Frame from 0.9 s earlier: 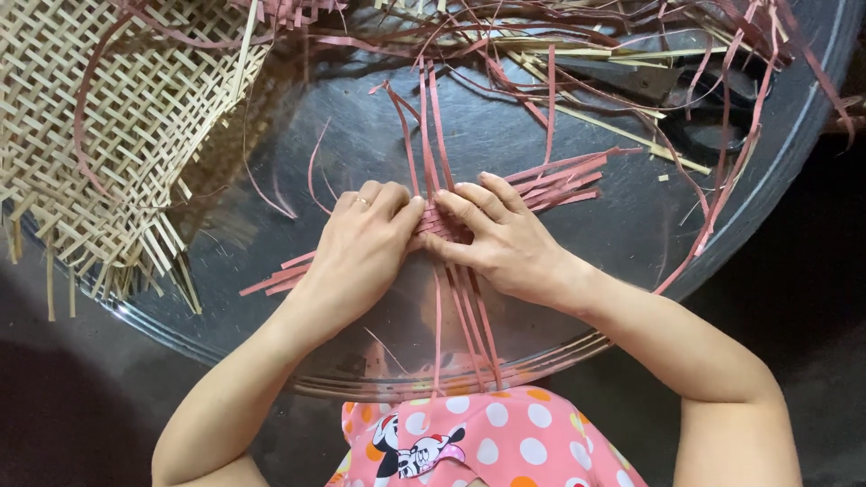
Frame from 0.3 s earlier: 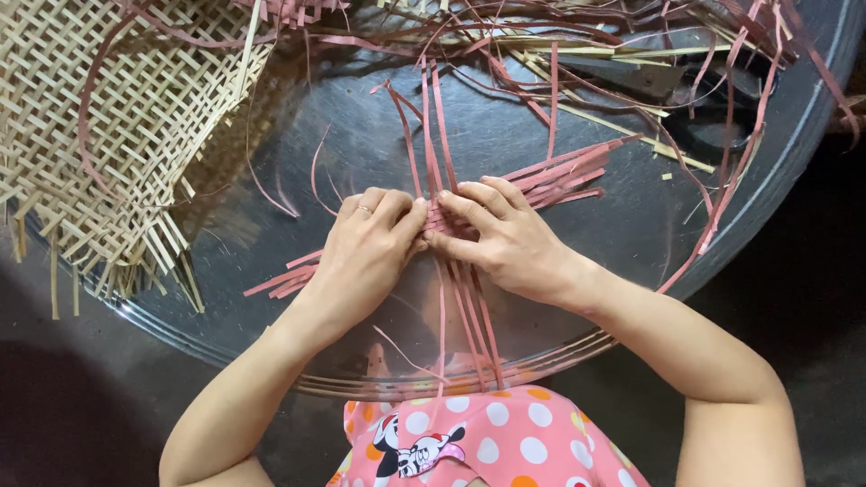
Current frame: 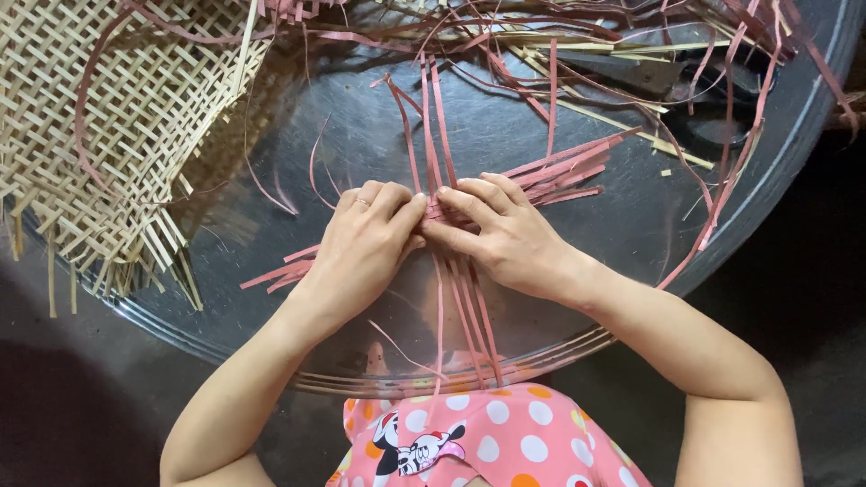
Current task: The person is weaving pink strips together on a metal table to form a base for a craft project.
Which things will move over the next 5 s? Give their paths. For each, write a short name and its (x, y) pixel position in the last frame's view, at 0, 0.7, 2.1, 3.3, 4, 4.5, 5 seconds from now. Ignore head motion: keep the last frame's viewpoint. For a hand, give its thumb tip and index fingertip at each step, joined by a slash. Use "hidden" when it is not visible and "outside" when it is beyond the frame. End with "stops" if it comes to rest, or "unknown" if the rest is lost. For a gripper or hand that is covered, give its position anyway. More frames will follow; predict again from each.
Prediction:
left hand: (429, 235)/(425, 203) (429, 208)/(428, 199) (423, 230)/(426, 211) (416, 218)/(428, 205) (436, 225)/(428, 211) (439, 229)/(422, 220) (436, 231)/(423, 226)
right hand: (458, 236)/(427, 227) (460, 245)/(432, 234) (467, 228)/(448, 211) (464, 229)/(455, 208) (461, 224)/(455, 209) (463, 226)/(454, 211) (464, 228)/(448, 215)

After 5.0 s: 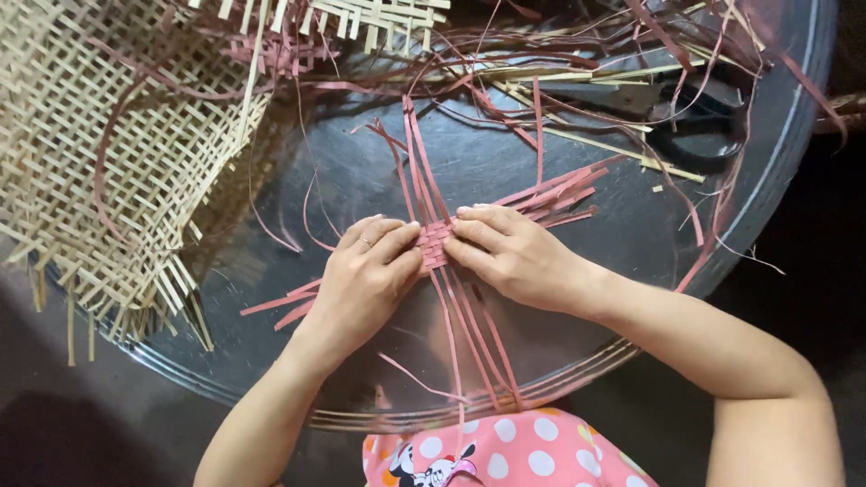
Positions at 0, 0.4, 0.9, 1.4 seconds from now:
left hand: (432, 259)/(421, 255) (431, 265)/(418, 261) (426, 271)/(416, 265) (479, 131)/(476, 154)
right hand: (460, 255)/(444, 243) (456, 268)/(426, 262) (463, 271)/(419, 264) (467, 273)/(432, 262)

